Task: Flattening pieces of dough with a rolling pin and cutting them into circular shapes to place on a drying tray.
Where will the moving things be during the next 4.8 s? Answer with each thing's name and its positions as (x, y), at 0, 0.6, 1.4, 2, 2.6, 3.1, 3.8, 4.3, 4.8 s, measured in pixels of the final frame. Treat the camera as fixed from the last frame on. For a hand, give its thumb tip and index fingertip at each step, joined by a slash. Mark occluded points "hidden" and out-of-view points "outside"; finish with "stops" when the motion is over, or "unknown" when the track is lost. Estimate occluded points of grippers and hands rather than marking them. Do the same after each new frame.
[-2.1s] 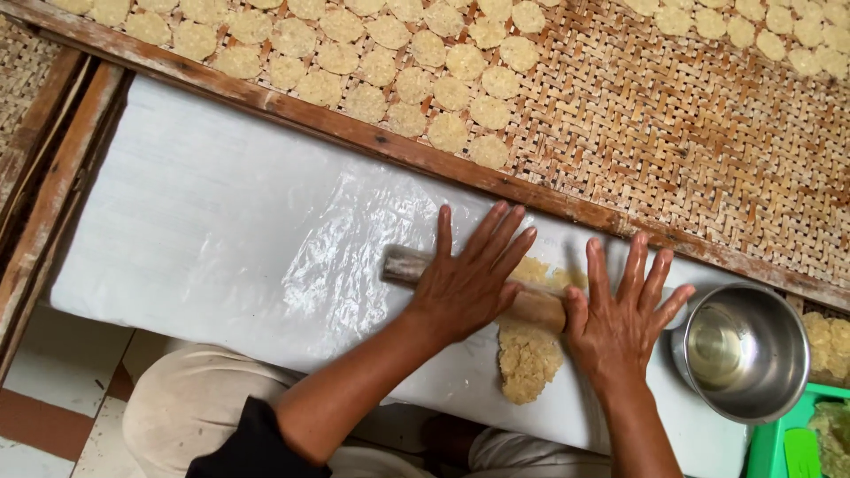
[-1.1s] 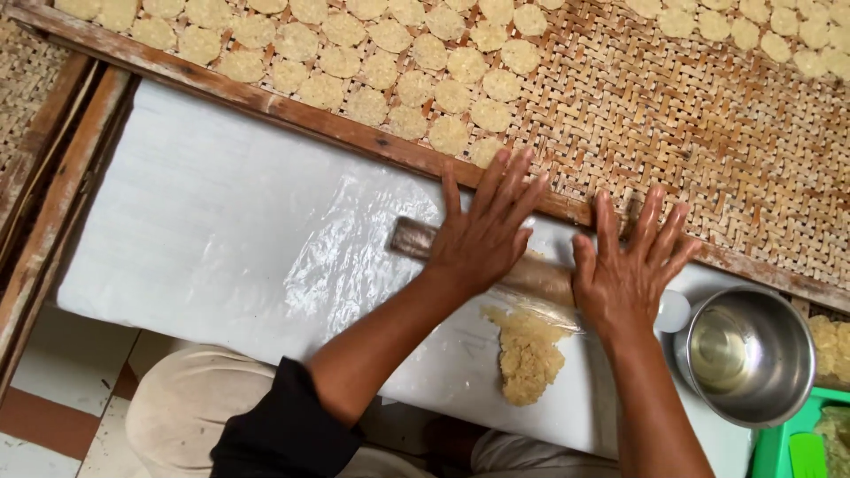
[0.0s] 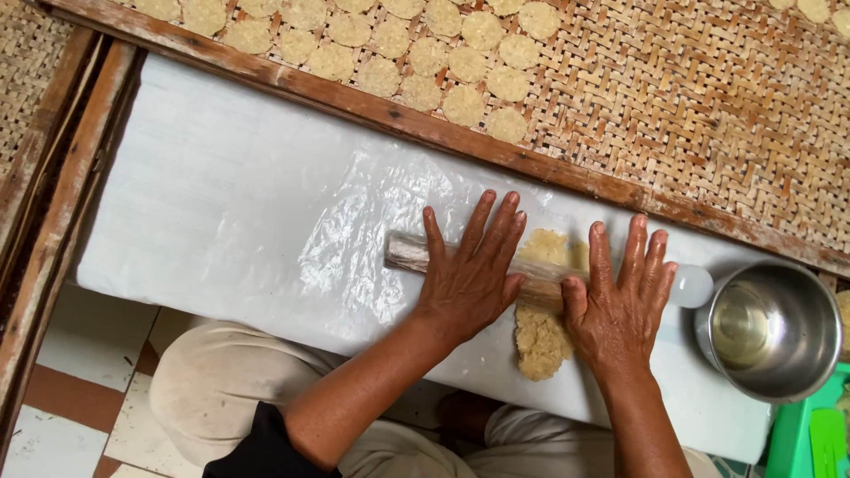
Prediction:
plastic-wrapped wooden rolling pin: (505, 276) (574, 237) (516, 230) (512, 265) (521, 255) (505, 277) (513, 277) (522, 284) (525, 292)
left hand: (521, 283)/(520, 218) (542, 244)/(596, 203) (537, 191)/(558, 124) (520, 263)/(516, 195) (527, 242)/(526, 174) (512, 298)/(501, 231) (518, 297)/(511, 227) (484, 284)/(532, 242) (509, 307)/(533, 251)
right hand: (569, 277)/(596, 230) (630, 321)/(666, 252) (589, 195)/(610, 145) (572, 263)/(606, 211) (582, 237)/(609, 183) (563, 294)/(597, 240) (559, 305)/(606, 249) (594, 338)/(605, 275) (575, 334)/(601, 282)

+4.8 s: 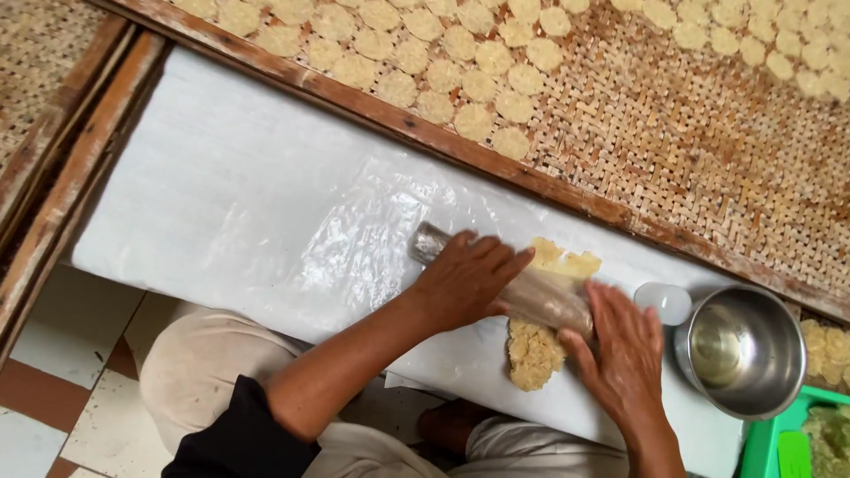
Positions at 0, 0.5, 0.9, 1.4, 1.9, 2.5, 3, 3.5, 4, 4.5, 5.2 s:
plastic-wrapped wooden rolling pin: (522, 288) (543, 239) (526, 258) (511, 273) (454, 228) (367, 216) (356, 224) stops
small translucent plastic cutter cup: (663, 304) (663, 304) (663, 304) (663, 304) (663, 304) (618, 298) (524, 280) (521, 276) (521, 274) (518, 279) (570, 258)
left hand: (507, 302)/(532, 248) (568, 208)/(592, 144) (540, 254)/(544, 185) (514, 289)/(506, 225) (418, 256)/(422, 214) (350, 240)/(348, 187) (370, 250)/(355, 182) stops
right hand: (566, 330)/(590, 281) (611, 212)/(633, 170) (575, 262)/(605, 217) (551, 298)/(594, 250) (648, 324)/(674, 265) (606, 322)/(606, 275) (519, 310)/(507, 260) (509, 301)/(508, 252) (504, 303)/(508, 255) (507, 299)/(509, 253) (548, 290)/(560, 236)

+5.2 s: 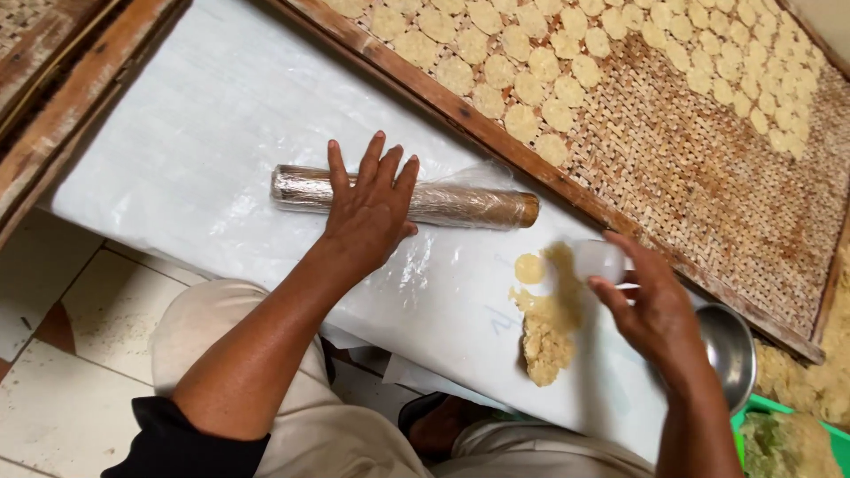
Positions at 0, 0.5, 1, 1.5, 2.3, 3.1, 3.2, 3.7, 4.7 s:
small translucent plastic cutter cup: (598, 262) (609, 289) (619, 312) stops
thin round dough disc: (529, 268) (529, 268) (536, 265) (592, 250) (663, 54) (669, 57) (668, 58) (659, 62) (662, 39)
left hand: (412, 231)/(412, 160) (413, 235)/(412, 164) (413, 235)/(413, 165) (412, 235)/(413, 167) (420, 237)/(426, 155) (425, 232)/(431, 150) (425, 232)/(431, 150) (425, 220)/(435, 148) (423, 220)/(427, 173)
right hand: (587, 287)/(602, 239) (575, 302)/(585, 273) (525, 279)/(538, 258) (622, 249)/(616, 232) (692, 53)/(691, 42) (685, 72)/(694, 62) (684, 73)/(693, 63) (673, 84)/(679, 64) (644, 282)/(637, 257)

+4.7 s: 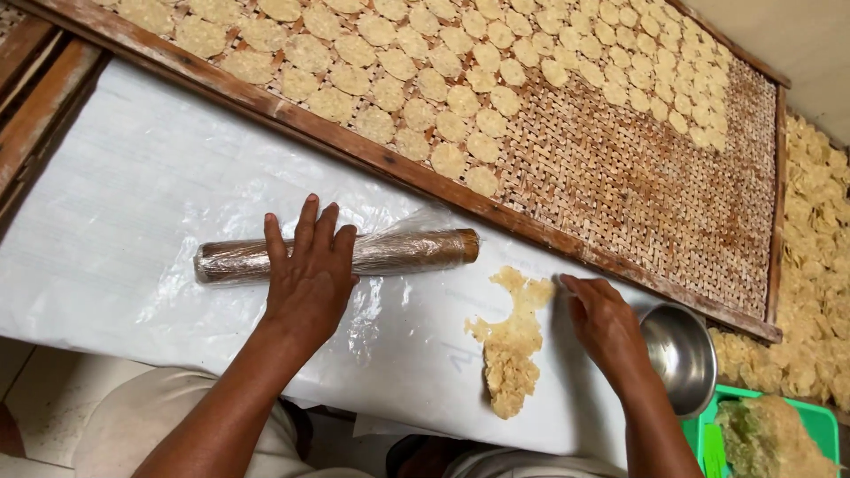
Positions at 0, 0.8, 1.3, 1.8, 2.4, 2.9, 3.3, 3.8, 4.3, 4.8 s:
plastic-wrapped wooden rolling pin: (337, 255) (340, 259) (339, 258) (339, 255) (427, 304) (508, 301) (508, 269) (508, 275) (514, 269) (504, 289)
left hand: (350, 279)/(347, 233) (352, 281)/(351, 236) (351, 279)/(349, 235) (353, 277)/(350, 233) (423, 333)/(442, 285) (538, 320)/(556, 267) (551, 248)/(576, 201) (551, 267)/(579, 218) (559, 250)/(592, 202) (541, 306)/(542, 240)
right hand: (576, 303)/(567, 279) (538, 336)/(547, 326) (516, 286)/(512, 265) (536, 341)/(537, 324) (545, 366)/(571, 306) (547, 339)/(569, 294) (569, 267)/(580, 231) (568, 278)/(585, 239) (577, 256)/(594, 220) (551, 301)/(572, 259)

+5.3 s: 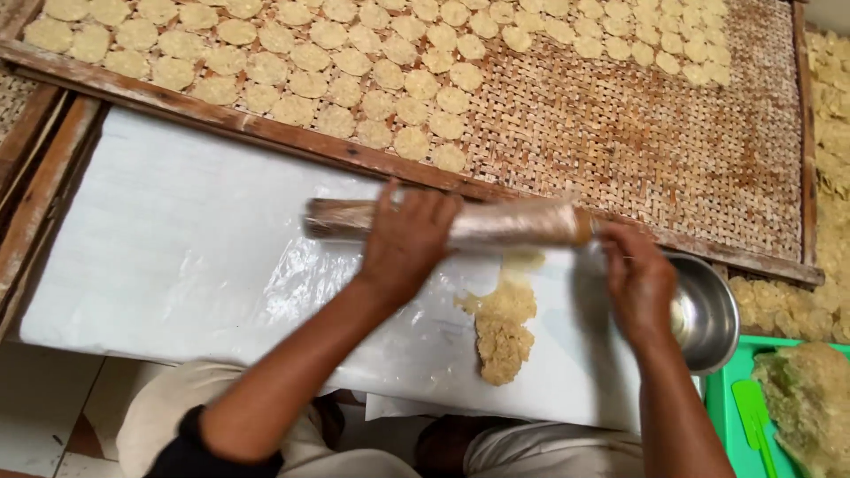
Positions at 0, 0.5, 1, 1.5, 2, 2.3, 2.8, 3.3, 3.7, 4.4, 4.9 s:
plastic-wrapped wooden rolling pin: (449, 222) (431, 213) (475, 280) (486, 248) (484, 264) (494, 259) (483, 289) (495, 257) (493, 260) (495, 282) (496, 270)
left hand: (456, 254)/(460, 207) (437, 246)/(427, 191) (474, 305)/(482, 263) (526, 245)/(533, 190) (514, 270)/(512, 215) (494, 288)/(514, 236) (470, 313)/(493, 267) (509, 238)/(527, 189) (504, 249)/(514, 193) (499, 303)/(502, 243) (512, 270)/(512, 212)
right hand: (606, 249)/(602, 227) (523, 291)/(530, 279) (539, 302)/(555, 254) (549, 243)/(553, 205) (541, 263)/(554, 223) (538, 293)/(547, 241) (524, 324)/(538, 273) (553, 253)/(560, 213) (553, 255)/(562, 214) (538, 302)/(570, 255) (542, 277)/(564, 231)

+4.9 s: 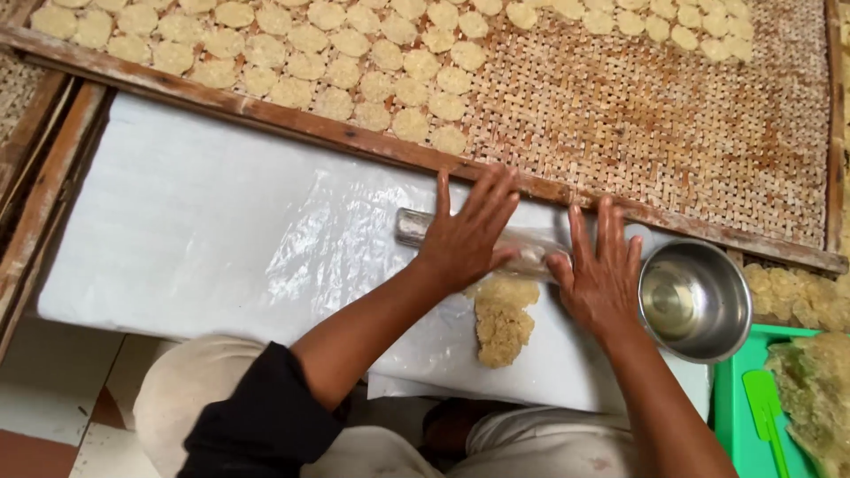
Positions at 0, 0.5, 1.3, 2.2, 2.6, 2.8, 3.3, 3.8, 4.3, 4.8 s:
plastic-wrapped wooden rolling pin: (502, 250) (416, 205) (501, 231) (490, 256) (422, 225) (345, 224) (344, 218) stops
small translucent plastic cutter cup: (639, 240) (639, 240) (639, 240) (639, 240) (639, 240) (639, 240) (589, 247) (535, 249) (505, 252) (498, 248)
left hand: (518, 249)/(517, 189) (402, 240)/(403, 186) (515, 252)/(510, 196) (492, 292)/(503, 241) (394, 244)/(421, 203) (324, 233)/(353, 198) (324, 225)/(350, 197) (318, 231)/(346, 194) stops
right hand: (550, 256)/(572, 208) (645, 228)/(659, 188) (559, 224)/(562, 181) (539, 279)/(552, 227) (634, 236)/(649, 190) (631, 252)/(638, 212) (599, 261)/(600, 222) (542, 272)/(540, 229) (517, 275)/(502, 232) (511, 267)/(495, 229)

